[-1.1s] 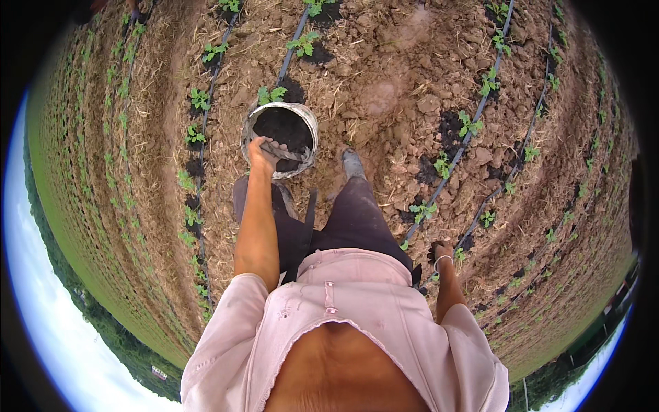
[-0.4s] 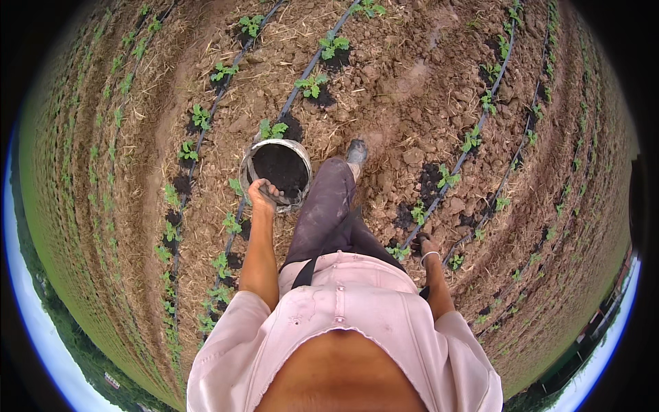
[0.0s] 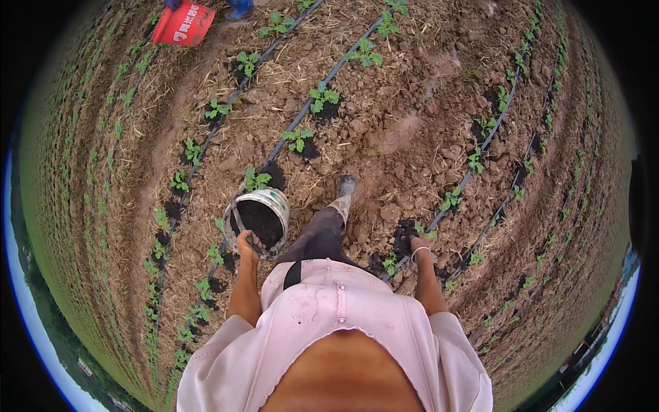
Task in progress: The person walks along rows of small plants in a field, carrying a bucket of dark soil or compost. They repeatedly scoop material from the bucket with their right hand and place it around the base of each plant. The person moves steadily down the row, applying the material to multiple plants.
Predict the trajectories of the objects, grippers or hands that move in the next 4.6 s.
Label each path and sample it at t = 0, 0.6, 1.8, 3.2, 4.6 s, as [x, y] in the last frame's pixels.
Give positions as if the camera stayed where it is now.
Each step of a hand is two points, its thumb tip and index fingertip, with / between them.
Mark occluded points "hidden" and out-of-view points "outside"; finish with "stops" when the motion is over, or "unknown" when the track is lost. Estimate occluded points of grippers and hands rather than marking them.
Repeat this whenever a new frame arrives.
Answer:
white bucket of dark compost: [257, 220] [285, 208] [406, 66] outside outside
left hand: [247, 228]/[250, 233] [261, 211]/[262, 217] [390, 57]/[389, 63] outside outside
right hand: [410, 236]/[411, 233] [447, 190]/[444, 189] [524, 176]/[521, 173] [534, 50]/[531, 50] [478, 15]/[478, 19]

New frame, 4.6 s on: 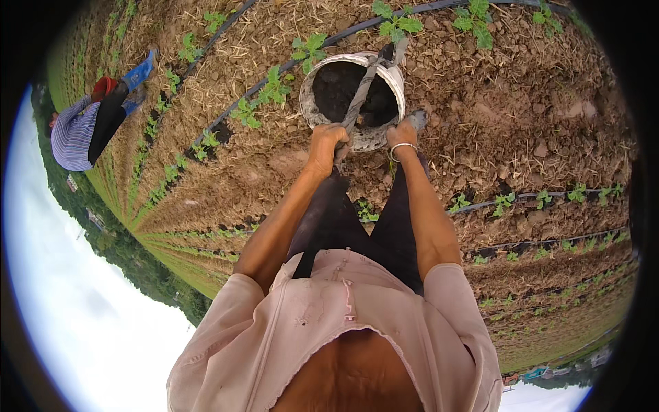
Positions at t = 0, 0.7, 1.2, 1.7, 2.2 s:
white bucket of dark compost: [352, 100] [351, 100] [334, 84] [344, 86] [338, 87]
left hand: [343, 127]/[348, 135] [338, 118]/[345, 123] [336, 102]/[337, 108] [335, 108]/[339, 111] [352, 119]/[352, 114]
right hand: [395, 124]/[402, 124] [396, 119]/[403, 119] [387, 101]/[396, 103] [396, 111]/[412, 97] [397, 103]/[402, 88]

